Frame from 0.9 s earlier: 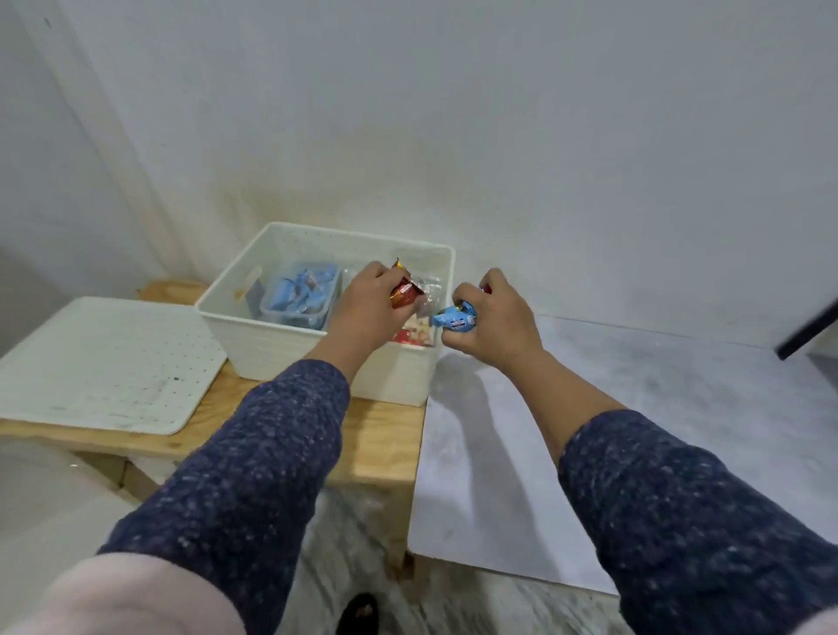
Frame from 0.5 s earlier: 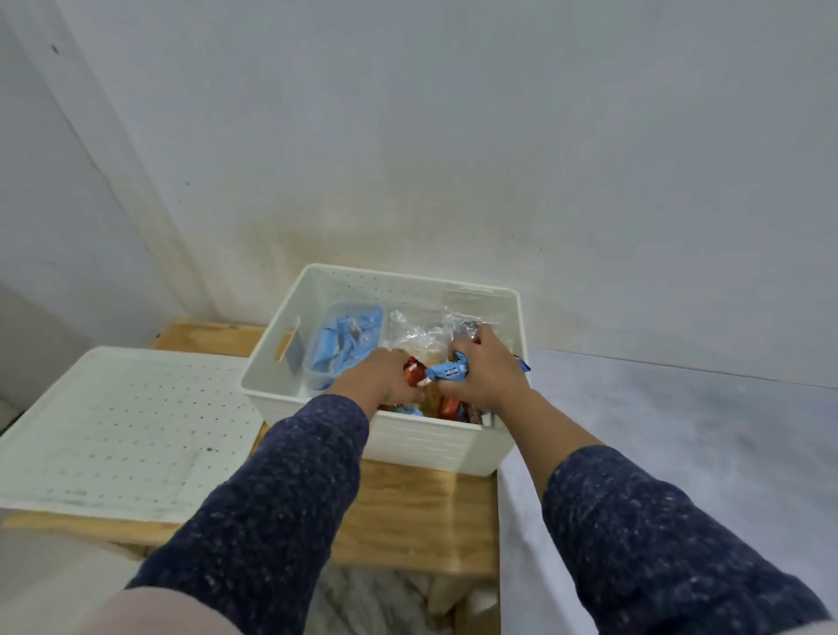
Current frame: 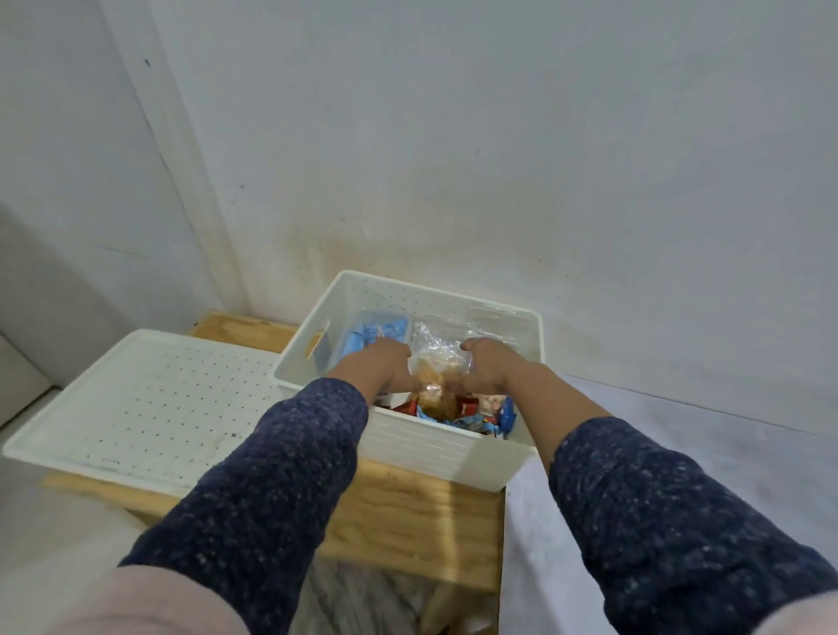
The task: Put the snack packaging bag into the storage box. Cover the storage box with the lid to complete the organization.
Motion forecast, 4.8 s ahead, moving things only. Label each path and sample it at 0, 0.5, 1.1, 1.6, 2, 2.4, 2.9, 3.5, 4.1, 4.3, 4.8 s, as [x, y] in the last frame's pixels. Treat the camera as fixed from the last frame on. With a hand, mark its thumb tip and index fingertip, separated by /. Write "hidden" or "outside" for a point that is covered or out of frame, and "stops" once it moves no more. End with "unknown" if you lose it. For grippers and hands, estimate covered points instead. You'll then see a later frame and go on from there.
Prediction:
white perforated lid: [160, 408] [160, 408] [160, 408] [147, 414] [113, 431] [87, 483] [74, 629] [57, 520] [400, 358] [436, 361] [439, 357]
left hand: [427, 380]/[407, 349] [267, 402]/[235, 367] [162, 506]/[123, 479] [154, 469]/[97, 447] [112, 492]/[51, 468] [98, 553]/[14, 532] outside [101, 628]/outside [417, 427]/[325, 389] [454, 413]/[375, 387] [452, 401]/[381, 382]
right hand: [440, 386]/[460, 341] [355, 397]/[368, 342] [213, 487]/[222, 437] [191, 501]/[202, 428] [137, 534]/[168, 448] [143, 585]/[166, 494] outside/[178, 603] outside/[231, 509] [477, 470]/[493, 382] [516, 441]/[520, 369] [513, 433]/[508, 370]

